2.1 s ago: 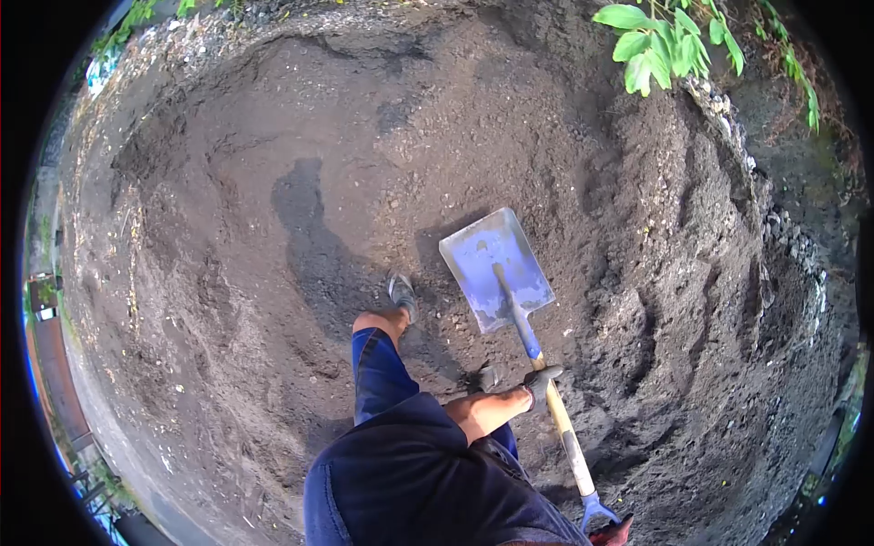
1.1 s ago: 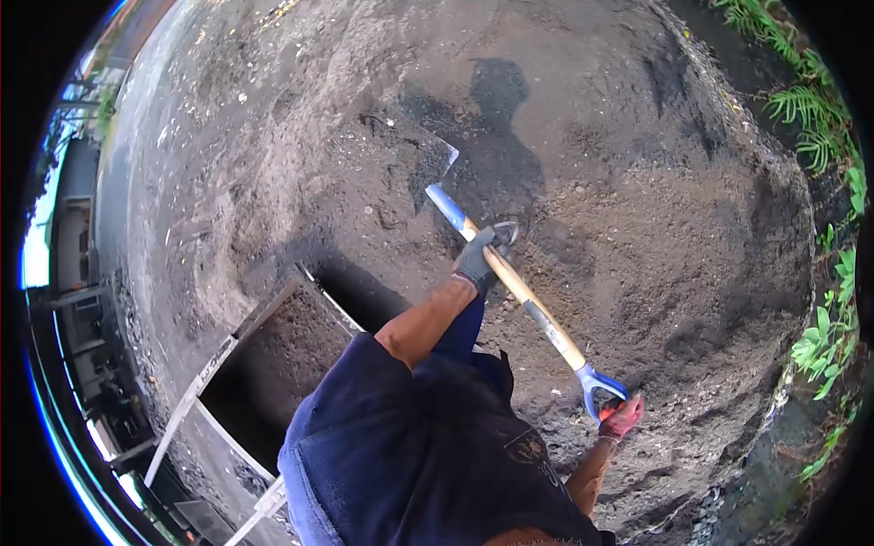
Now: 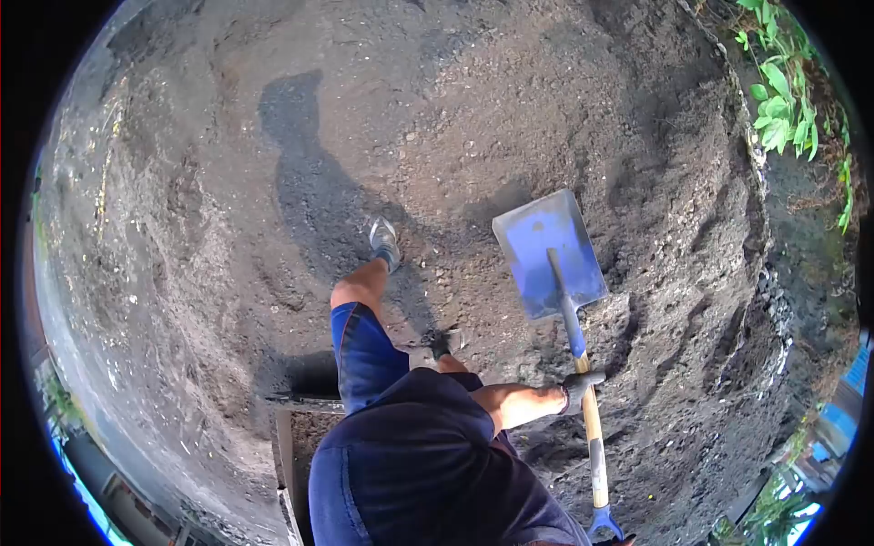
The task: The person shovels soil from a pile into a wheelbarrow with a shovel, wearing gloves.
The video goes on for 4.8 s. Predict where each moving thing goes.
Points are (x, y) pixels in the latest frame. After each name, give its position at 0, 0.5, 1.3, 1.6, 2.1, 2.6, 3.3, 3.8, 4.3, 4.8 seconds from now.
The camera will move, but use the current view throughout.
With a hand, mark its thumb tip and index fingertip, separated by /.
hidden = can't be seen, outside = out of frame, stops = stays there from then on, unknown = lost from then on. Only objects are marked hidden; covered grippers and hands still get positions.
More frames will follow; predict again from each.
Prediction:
blue shovel with wooden shaft: (584, 371) (506, 246) (371, 343) (337, 472) (455, 322) (526, 360) (461, 297) (342, 474) (331, 466) (296, 494)
left hand: (599, 364)/(595, 368) (516, 230)/(513, 236) (349, 333)/(354, 331) (301, 461)/(301, 452) (461, 319)/(465, 319) (544, 359)/(540, 364) (457, 272)/(459, 275) (313, 467)/(312, 459) (310, 453)/(313, 446) (287, 480)/(290, 479)
right hand: (637, 534)/(618, 536) (604, 391)/(591, 400) (613, 305)/(607, 308) (484, 436)/(486, 410) (637, 402)/(626, 403) (588, 496)/(572, 502) (621, 387)/(611, 391) (477, 422)/(477, 390) (517, 468)/(524, 408) (334, 483)/(324, 489)

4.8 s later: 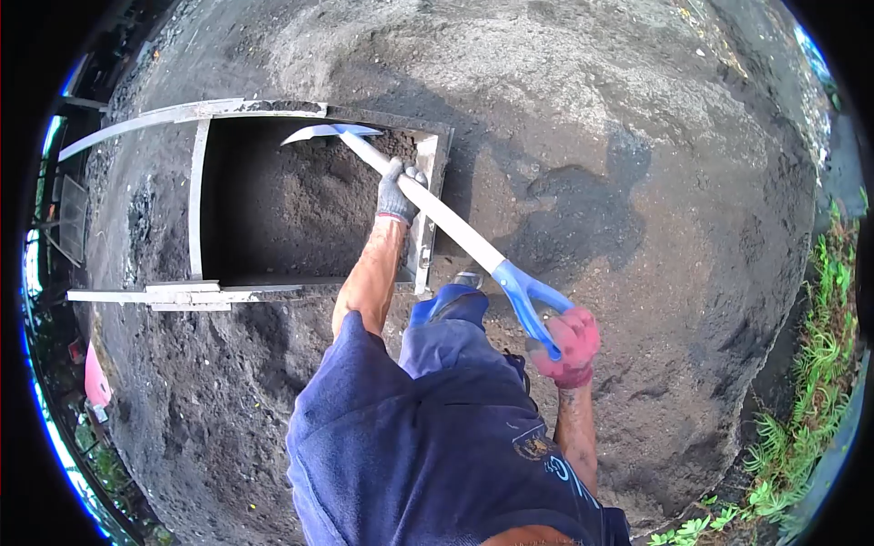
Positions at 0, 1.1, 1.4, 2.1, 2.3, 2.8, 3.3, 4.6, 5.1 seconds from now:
blue shovel with wooden shaft: (426, 202) (429, 182) (454, 191) (476, 206) (480, 218) (451, 254) (457, 261) (461, 265) (564, 307)
left hand: (396, 158)/(401, 166) (420, 152)/(420, 156) (446, 168)/(447, 174) (475, 184)/(472, 190) (484, 203)/(484, 209) (445, 226)/(444, 233) (451, 234)/(453, 245) (478, 269)/(477, 268) (586, 297)/(578, 297)
right hand: (544, 334)/(552, 331) (551, 291)/(560, 283) (635, 317)/(638, 312) (601, 282)/(598, 300) (629, 304)/(619, 325) (632, 343)/(621, 360) (640, 352)/(628, 369) (638, 401)/(621, 397) (541, 470)/(526, 464)

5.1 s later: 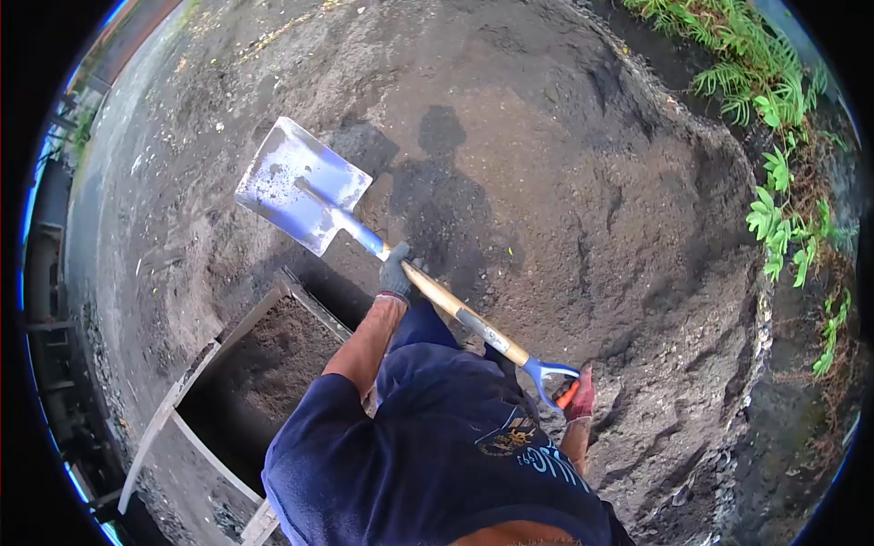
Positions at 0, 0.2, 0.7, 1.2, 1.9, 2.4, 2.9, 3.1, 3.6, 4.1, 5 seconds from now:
blue shovel with wooden shaft: (407, 270) (490, 299) (563, 342) (518, 181) (432, 240) (549, 282) (502, 200) (441, 221) (473, 179) (725, 243) (571, 138)
left hand: (407, 247)/(407, 253) (503, 283)/(500, 285) (581, 332)/(578, 336) (523, 167)/(521, 171) (410, 206)/(413, 213) (562, 270)/(559, 274) (497, 183)/(497, 189) (395, 204)/(400, 211) (461, 149)/(460, 159) (746, 224)/(740, 232) (562, 124)/(564, 130)
right hand: (589, 369)/(572, 380) (590, 441)/(574, 449) (580, 519)/(566, 517) (619, 296)/(609, 304) (586, 330)/(578, 336) (620, 419)/(602, 427) (636, 291)/(627, 302) (598, 264)/(597, 266) (628, 274)/(620, 282) unknown

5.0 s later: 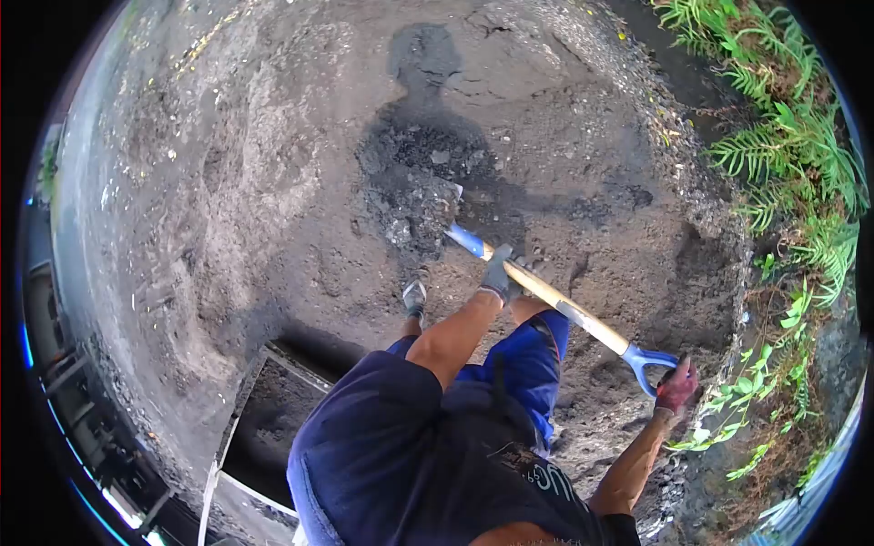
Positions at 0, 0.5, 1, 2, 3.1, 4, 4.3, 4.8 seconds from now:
blue shovel with wooden shaft: (516, 273) (267, 374) (652, 205) (450, 254) (751, 206) (320, 321) (246, 379) (599, 161)
left hand: (510, 246)/(512, 254) (244, 376)/(252, 369) (657, 170)/(663, 187) (430, 238)/(433, 244) (756, 170)/(761, 185) (309, 319)/(315, 323) (244, 380)/(251, 371) (601, 129)/(609, 142)
right hand: (687, 355)/(676, 366) (315, 375)/(294, 356) (808, 445)/(812, 435) (634, 237)/(636, 235) unknown

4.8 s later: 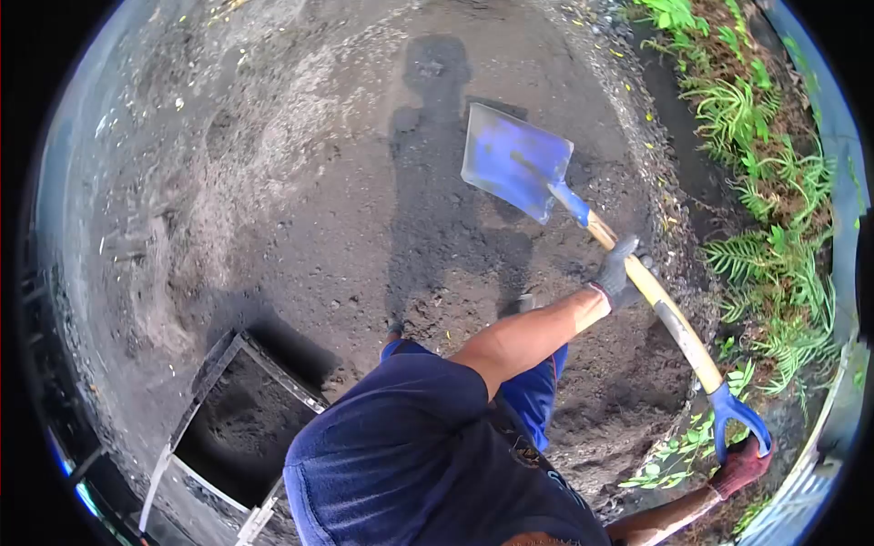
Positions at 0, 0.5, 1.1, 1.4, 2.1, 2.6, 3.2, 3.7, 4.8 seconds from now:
blue shovel with wooden shaft: (627, 261) (681, 222) (412, 320) (274, 373) (785, 335) (644, 248) (279, 363) (400, 274) (452, 301)
left hand: (637, 237)/(639, 247) (681, 197)/(681, 204) (375, 302)/(382, 311) (246, 360)/(258, 359) (800, 325)/(797, 337) (636, 226)/(636, 231) (261, 360)/(270, 361) (388, 250)/(399, 253) (436, 287)/(438, 292)
right hand: (758, 433)/(756, 434) (777, 336)/(778, 337) (542, 307)/(548, 303) (328, 384)/(329, 358) unknown

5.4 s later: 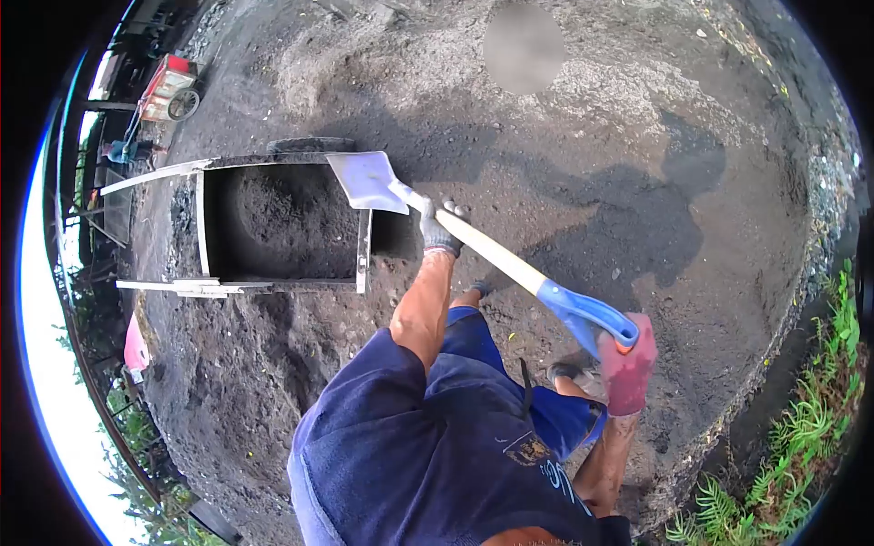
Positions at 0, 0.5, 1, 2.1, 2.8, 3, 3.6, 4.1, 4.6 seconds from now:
blue shovel with wooden shaft: (464, 232) (690, 483) (632, 335) (729, 443) (702, 331) (593, 298) (581, 262) (755, 510) (752, 380)
left hand: (433, 201)/(451, 206) (715, 472)/(708, 478) (638, 320)/(633, 323) (751, 438)/(741, 445) (704, 304)/(700, 309) (579, 267)/(578, 276) (522, 200)/(533, 213) (778, 500)/(771, 505) (763, 366)/(759, 366)
right hand: (609, 339)/(622, 327) outside (660, 457)/(659, 461) outside (738, 451)/(738, 452) (687, 388)/(691, 386) (678, 370)/(687, 370) unknown

